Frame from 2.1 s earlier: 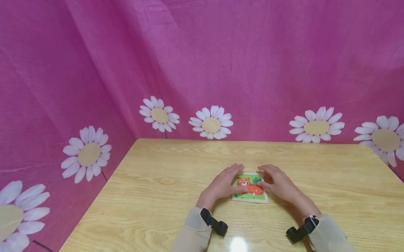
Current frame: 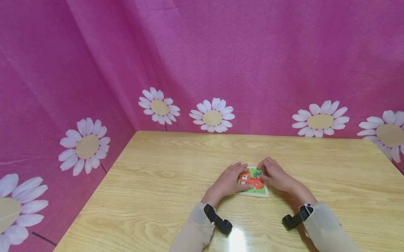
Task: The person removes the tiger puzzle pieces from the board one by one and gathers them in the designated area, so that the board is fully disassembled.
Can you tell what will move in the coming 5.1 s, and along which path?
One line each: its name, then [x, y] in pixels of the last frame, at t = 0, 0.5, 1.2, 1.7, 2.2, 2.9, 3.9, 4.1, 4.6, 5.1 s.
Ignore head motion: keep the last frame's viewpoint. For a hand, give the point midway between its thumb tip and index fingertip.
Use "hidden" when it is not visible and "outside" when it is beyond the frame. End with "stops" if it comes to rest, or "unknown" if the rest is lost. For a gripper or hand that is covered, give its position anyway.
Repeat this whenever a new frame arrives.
green puzzle piece with dark leaves: [258, 173] [257, 173] [257, 172] [257, 172] [258, 173] [258, 172] [263, 172] [265, 172] [270, 173] [277, 174]
right hand: [257, 171] [257, 170] [258, 169] [258, 169] [258, 168] [259, 167] [265, 168] [266, 168] [271, 169] [277, 170]

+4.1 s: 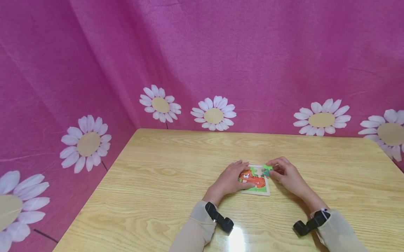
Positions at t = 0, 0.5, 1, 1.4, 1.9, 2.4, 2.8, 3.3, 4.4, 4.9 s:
green puzzle piece with dark leaves: [266, 171] [272, 171] [278, 172] [283, 173] stops
right hand: [267, 166] [272, 167] [279, 168] [283, 169] [286, 170] [286, 170] [285, 168] [284, 168] [280, 169] [270, 170]

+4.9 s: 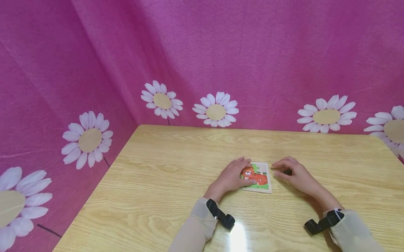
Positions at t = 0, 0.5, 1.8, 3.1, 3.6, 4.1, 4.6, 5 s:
right hand: [272, 168] [264, 171] [260, 173] [262, 172] [262, 172] [262, 173] [258, 173] [261, 172]

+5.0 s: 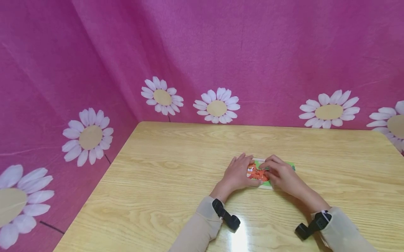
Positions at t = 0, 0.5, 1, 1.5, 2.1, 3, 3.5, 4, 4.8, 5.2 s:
mostly orange puzzle piece: [263, 172] [264, 172] [265, 172] [269, 172] [278, 171] [294, 171] [301, 171] [306, 170] stops
right hand: [263, 168] [263, 168] [264, 167] [270, 167] [278, 166] [293, 166] [300, 166] [306, 164] stops

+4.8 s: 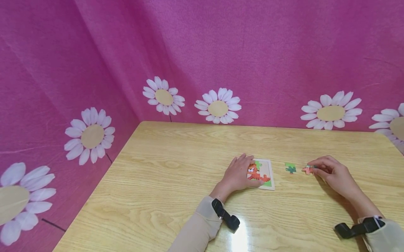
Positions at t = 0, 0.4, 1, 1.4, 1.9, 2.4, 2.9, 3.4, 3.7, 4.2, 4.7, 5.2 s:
right hand: [308, 165] [307, 164] [306, 163] [305, 164] [291, 168] [275, 173] [265, 177] [265, 177] [265, 176] [266, 176] [266, 174] [270, 173]

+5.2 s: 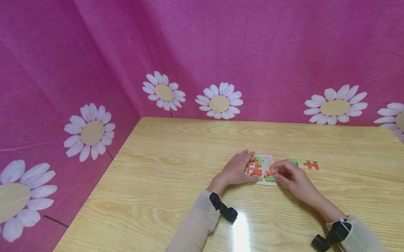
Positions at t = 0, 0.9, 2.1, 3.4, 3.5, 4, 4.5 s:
orange and green corner puzzle piece: [271, 175] [284, 173] [311, 169] [331, 166] stops
right hand: [272, 169] [284, 168] [310, 162] [331, 159] stops

